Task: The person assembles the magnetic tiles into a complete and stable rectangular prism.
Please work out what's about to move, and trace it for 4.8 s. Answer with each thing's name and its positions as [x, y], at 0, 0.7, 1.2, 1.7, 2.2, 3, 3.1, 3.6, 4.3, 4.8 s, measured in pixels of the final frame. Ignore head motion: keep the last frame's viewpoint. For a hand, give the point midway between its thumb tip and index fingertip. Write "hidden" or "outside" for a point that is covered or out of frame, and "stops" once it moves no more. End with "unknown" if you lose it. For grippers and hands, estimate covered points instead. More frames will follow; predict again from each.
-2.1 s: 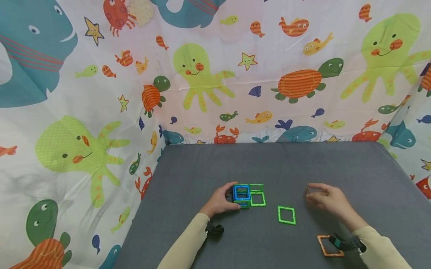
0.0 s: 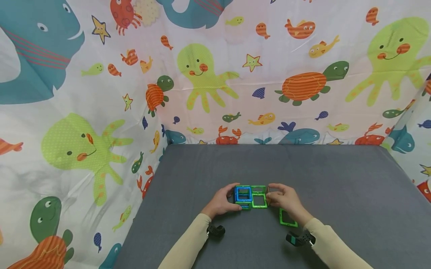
green square magnetic tile: [288, 217] [288, 217] [288, 217] [288, 217] [288, 217] [289, 216] [288, 216] [287, 215] [287, 194] [271, 191]
right hand: [269, 189] [268, 189] [275, 189] [291, 195] [292, 207] [284, 219] [284, 219] [283, 218] [284, 196] [269, 194]

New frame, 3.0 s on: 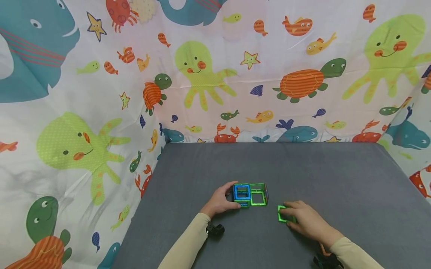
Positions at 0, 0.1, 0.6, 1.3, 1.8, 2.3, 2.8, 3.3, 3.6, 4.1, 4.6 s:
green square magnetic tile: [287, 214] [287, 213] [286, 213] [285, 191] [269, 189] [261, 191] stops
right hand: [283, 216] [282, 216] [282, 215] [282, 193] [268, 192] [260, 194] stops

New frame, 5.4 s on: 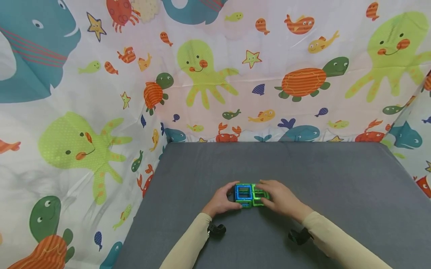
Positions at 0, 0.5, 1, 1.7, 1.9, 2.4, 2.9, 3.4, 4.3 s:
left hand: [242, 192] [242, 183] [245, 177] [245, 185] [246, 188] [249, 200] [250, 203] stops
right hand: [259, 192] [276, 188] [275, 194] [273, 188] [272, 185] [266, 181] [265, 182] [280, 185] [324, 226]

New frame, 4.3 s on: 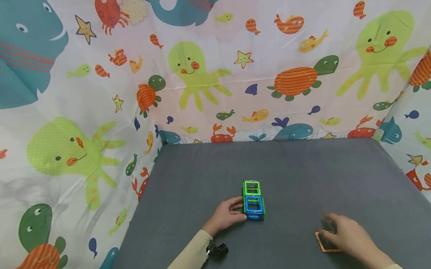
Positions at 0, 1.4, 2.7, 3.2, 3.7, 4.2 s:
orange square magnetic tile: [328, 241] [317, 237] [272, 194] [262, 189] [259, 188] [257, 189]
right hand: [319, 223] [310, 231] [275, 189] [266, 182] [264, 182] [260, 181]

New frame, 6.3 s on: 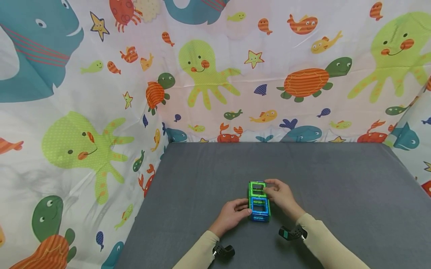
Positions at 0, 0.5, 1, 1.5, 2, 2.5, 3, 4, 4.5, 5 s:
green square magnetic tile: [258, 188] [258, 188] [258, 188] [258, 188] [258, 188] [258, 188] [258, 189] [264, 189] [268, 192] [269, 194]
orange square magnetic tile: [267, 191] [267, 191] hidden hidden hidden hidden hidden [270, 198] [271, 203] [271, 205]
left hand: [251, 203] [252, 203] [254, 190] [247, 181] [245, 182] [238, 200] [243, 203] [236, 197] [234, 192] [233, 190]
right hand: [265, 185] [266, 184] [266, 184] [266, 184] [266, 183] [263, 173] [260, 176] [272, 181] [278, 186] [281, 190]

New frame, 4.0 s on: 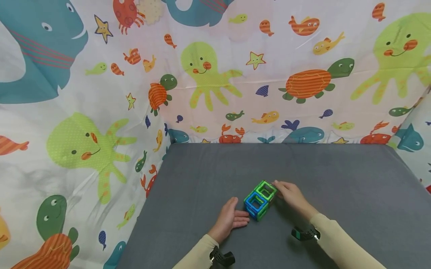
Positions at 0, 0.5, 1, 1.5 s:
right hand: [274, 182] [280, 187] [283, 191] unknown

